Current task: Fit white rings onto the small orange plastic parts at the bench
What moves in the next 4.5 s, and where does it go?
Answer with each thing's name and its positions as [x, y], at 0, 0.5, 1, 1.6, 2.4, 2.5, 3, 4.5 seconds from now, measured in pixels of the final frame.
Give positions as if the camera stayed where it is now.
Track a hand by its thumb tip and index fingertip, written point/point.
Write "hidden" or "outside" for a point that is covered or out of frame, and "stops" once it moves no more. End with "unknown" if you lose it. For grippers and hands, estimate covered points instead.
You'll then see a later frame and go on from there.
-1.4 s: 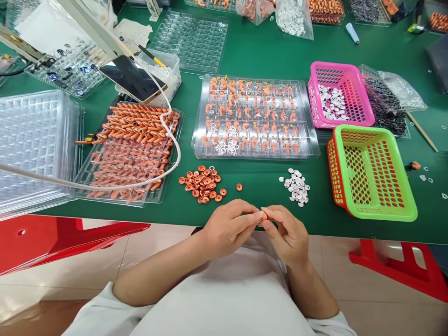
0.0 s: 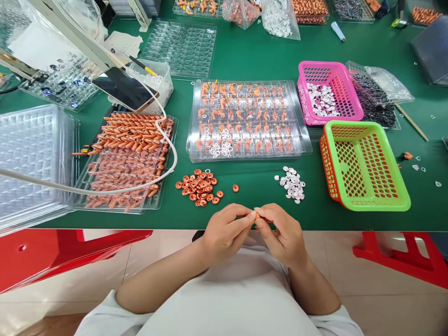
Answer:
small orange plastic part: [257, 216] [255, 212] [259, 209] [261, 208] [260, 210] [260, 211] [259, 215] [259, 210]
left hand: [249, 222]/[260, 217] [247, 220]/[259, 215] [254, 213]/[262, 210] [258, 213]/[262, 207] [254, 217]/[263, 214] [254, 218]/[264, 215] [250, 221]/[265, 216] [260, 212]/[262, 210]
right hand: [260, 222]/[254, 215] [260, 220]/[252, 215] [260, 217]/[256, 207] [265, 214]/[261, 204] [262, 217]/[258, 209] [263, 218]/[258, 211] [263, 221]/[257, 215] [265, 219]/[258, 207]

